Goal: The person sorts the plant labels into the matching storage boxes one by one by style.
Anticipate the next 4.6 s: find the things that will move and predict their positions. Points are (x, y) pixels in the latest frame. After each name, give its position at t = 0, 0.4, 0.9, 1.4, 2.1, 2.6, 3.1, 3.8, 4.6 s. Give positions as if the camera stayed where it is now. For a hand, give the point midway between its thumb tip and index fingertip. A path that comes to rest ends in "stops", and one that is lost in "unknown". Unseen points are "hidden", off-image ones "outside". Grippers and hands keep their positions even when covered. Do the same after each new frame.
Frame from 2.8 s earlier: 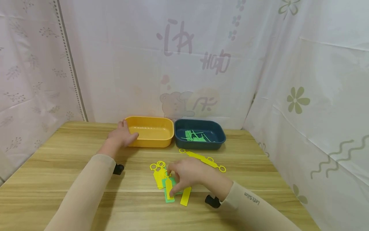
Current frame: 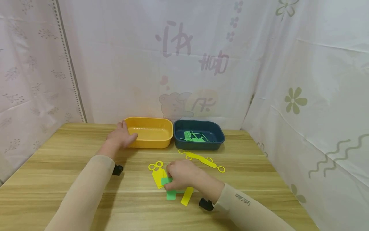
green T-shaped plant label: (166, 182) (167, 179) (174, 168) (184, 145) (200, 128) (197, 139) hidden hidden hidden
right hand: (176, 183) (178, 182) (185, 172) (197, 149) (211, 132) (209, 135) (195, 149) (178, 193) (177, 194)

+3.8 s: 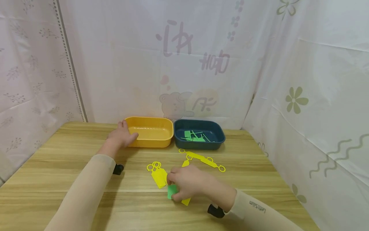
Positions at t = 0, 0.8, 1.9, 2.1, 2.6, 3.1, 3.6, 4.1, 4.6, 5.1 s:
green T-shaped plant label: (172, 191) (171, 192) (172, 191) (172, 192) (173, 191) (173, 185) (178, 173) (180, 161) (190, 134) (202, 123)
right hand: (178, 192) (178, 194) (177, 194) (175, 196) (176, 196) (177, 189) (184, 174) (189, 161) (200, 136) (210, 126)

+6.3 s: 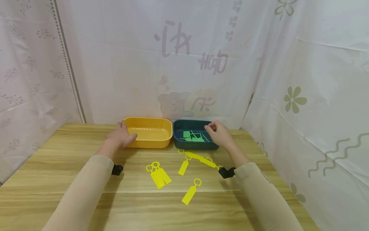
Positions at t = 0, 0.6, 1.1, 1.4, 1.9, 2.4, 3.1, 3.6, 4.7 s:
yellow ring-top plant label: (210, 164) (210, 164) (210, 164) (210, 164) (210, 164) (210, 164) (210, 164) (210, 164) (198, 170)
left hand: (135, 127) (136, 125) (140, 121) (151, 122) (169, 132) (171, 137) (173, 151) (195, 165) (197, 172)
right hand: (213, 128) (215, 127) (218, 127) (219, 130) (220, 132) stops

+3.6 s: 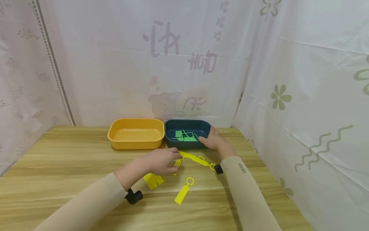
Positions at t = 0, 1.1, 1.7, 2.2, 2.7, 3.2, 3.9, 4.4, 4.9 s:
yellow ring-top plant label: (203, 162) (190, 169) (182, 173) (183, 171) (184, 172) (186, 165) (167, 127) (145, 111) (132, 117)
left hand: (187, 164) (189, 170) (181, 173) (181, 173) (182, 169) (184, 164) (165, 130) (145, 115) (133, 120)

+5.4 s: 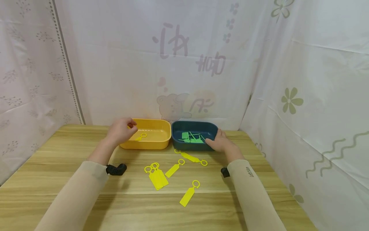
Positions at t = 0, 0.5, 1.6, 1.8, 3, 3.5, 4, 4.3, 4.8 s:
yellow ring-top plant label: (174, 169) (174, 169) (174, 168) (174, 168) (178, 174) (179, 172) (180, 162) (179, 154) (169, 135)
left hand: (143, 127) (162, 142) (177, 172) (177, 173) (178, 175) (178, 172) (179, 163) (177, 156) (170, 139)

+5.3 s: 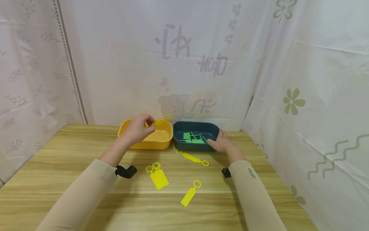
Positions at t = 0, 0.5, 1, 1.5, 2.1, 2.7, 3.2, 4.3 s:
yellow ring-top plant label: (160, 121) (151, 140) stops
left hand: (161, 126) (154, 126) (155, 130) (169, 139) (176, 156) (165, 176) stops

